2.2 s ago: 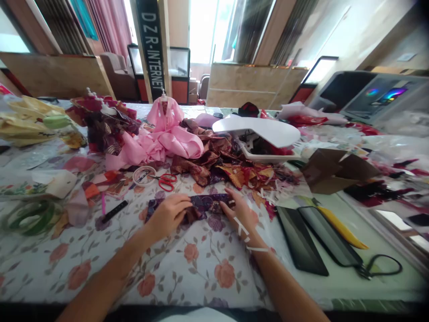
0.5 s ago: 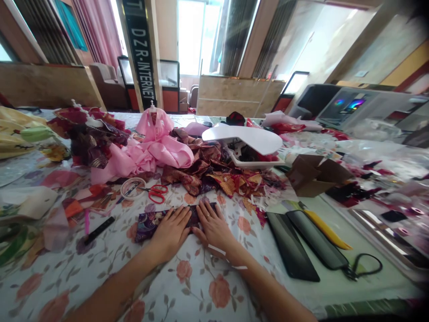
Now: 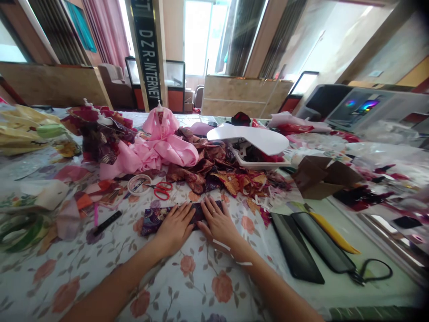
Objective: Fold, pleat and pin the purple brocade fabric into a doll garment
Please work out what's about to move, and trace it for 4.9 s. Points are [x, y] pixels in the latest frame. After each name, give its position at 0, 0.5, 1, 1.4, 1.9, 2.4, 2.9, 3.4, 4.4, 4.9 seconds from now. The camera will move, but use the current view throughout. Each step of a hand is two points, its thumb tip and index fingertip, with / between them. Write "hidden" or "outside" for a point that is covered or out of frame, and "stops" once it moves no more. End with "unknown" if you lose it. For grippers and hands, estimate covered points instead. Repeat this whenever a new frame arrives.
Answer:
left hand: [194, 225]/[196, 210] [191, 219]/[195, 204] [180, 229]/[181, 209] [179, 228]/[182, 209] [180, 230]/[182, 208] [176, 221]/[177, 208] [175, 222]/[174, 207] [154, 225]/[156, 207] [176, 219]/[170, 203] [160, 224]/[150, 206]
right hand: [199, 222]/[201, 203] [198, 224]/[200, 204] [187, 223]/[187, 205] [187, 223]/[186, 205] [191, 221]/[189, 204] [179, 225]/[174, 208] stops

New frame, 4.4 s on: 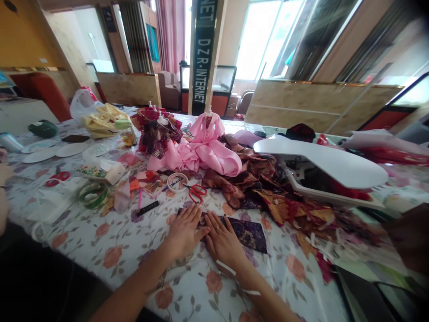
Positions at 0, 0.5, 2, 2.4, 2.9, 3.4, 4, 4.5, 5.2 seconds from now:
left hand: [207, 228]/[202, 209] [190, 227]/[183, 206] [198, 226]/[196, 207] [230, 236]/[234, 218] [227, 238]/[233, 220] [230, 238]/[232, 220] [226, 237]/[231, 220] [232, 237]/[233, 219] [232, 237]/[232, 219]
right hand: [207, 235]/[204, 216] [206, 235]/[203, 216] [207, 234]/[206, 213] [231, 241]/[234, 217] [230, 241]/[237, 218] [239, 236]/[256, 219] [226, 237]/[235, 217] [245, 239]/[263, 223] [239, 238]/[249, 220]

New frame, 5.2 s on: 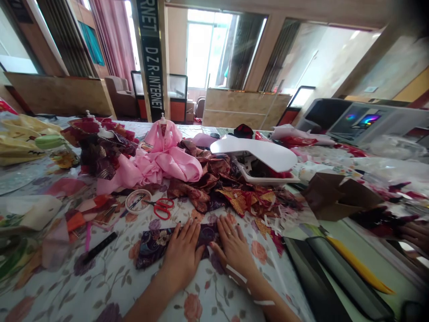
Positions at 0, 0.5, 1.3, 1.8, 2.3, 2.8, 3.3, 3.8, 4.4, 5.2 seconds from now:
right hand: [210, 242]/[217, 219] [197, 251]/[203, 220] [215, 245]/[226, 220] [198, 249]/[201, 223] [209, 247]/[218, 220] [202, 245]/[207, 222] [210, 241]/[223, 218] [208, 243]/[213, 222] [195, 247]/[199, 224] [198, 245]/[203, 222]

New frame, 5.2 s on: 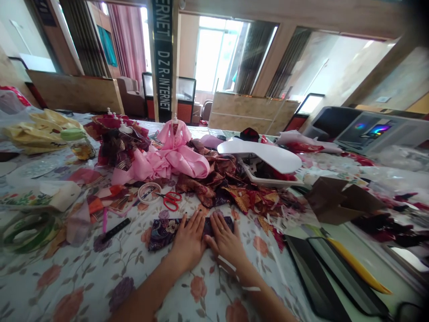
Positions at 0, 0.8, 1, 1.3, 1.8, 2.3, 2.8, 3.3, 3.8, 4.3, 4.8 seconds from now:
purple brocade fabric: [193, 230] [194, 231] [196, 233] [190, 233] [191, 233] [194, 232] [193, 233] [193, 232] [195, 233] [198, 233] [203, 242]
red-handled scissors: [170, 199] [170, 199] [170, 199] [172, 201] [168, 195] [160, 192] stops
left hand: [207, 237]/[206, 217] [206, 239]/[214, 221] [184, 218]/[190, 206] [169, 210]/[171, 195] [171, 205]/[170, 185] [161, 198]/[162, 188] [172, 223]/[169, 219] [170, 227]/[171, 215] [171, 220]/[170, 212] [183, 237]/[182, 233] [200, 250]/[206, 250]
right hand: [203, 236]/[209, 217] [209, 242]/[212, 221] [210, 245]/[211, 224] [218, 234]/[220, 213] [223, 232]/[224, 211] [224, 236]/[225, 214] [226, 225]/[223, 213] [223, 225]/[228, 225] [224, 233]/[223, 224] [228, 234]/[228, 234] [231, 227]/[228, 225]

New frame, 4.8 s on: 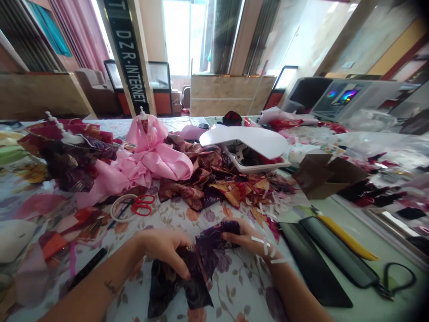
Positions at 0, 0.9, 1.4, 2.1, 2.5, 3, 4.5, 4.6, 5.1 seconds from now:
purple brocade fabric: [193, 261] [179, 258] [186, 262] [189, 255] [170, 256] [155, 260] [173, 259] [173, 260] [174, 264]
left hand: [187, 280]/[197, 273] [176, 249]/[178, 246] [216, 255]/[208, 234] [206, 257]/[210, 230] [185, 227]/[188, 208] [155, 205]/[169, 209] [175, 240]/[169, 220] stops
right hand: [222, 233]/[220, 229] [225, 232]/[214, 217] [224, 230]/[213, 217] [226, 228]/[214, 218] [221, 228]/[215, 222] [191, 245]/[187, 236] [181, 224]/[187, 225] [182, 224]/[186, 224] [179, 238]/[186, 237]

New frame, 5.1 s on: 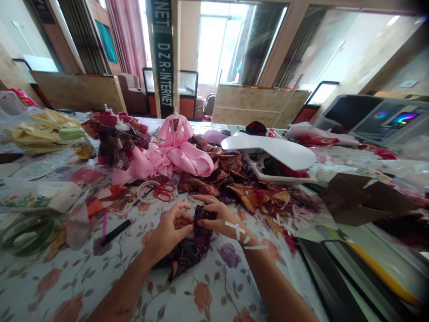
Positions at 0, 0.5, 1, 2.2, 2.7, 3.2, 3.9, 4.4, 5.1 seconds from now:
left hand: [193, 226]/[190, 209] [192, 224]/[193, 213] [192, 224]/[198, 224] [192, 225]/[196, 228] [193, 226]/[197, 226] [192, 226]/[196, 230] [196, 228]/[201, 224] [194, 221]/[196, 220] [203, 229]/[197, 236]

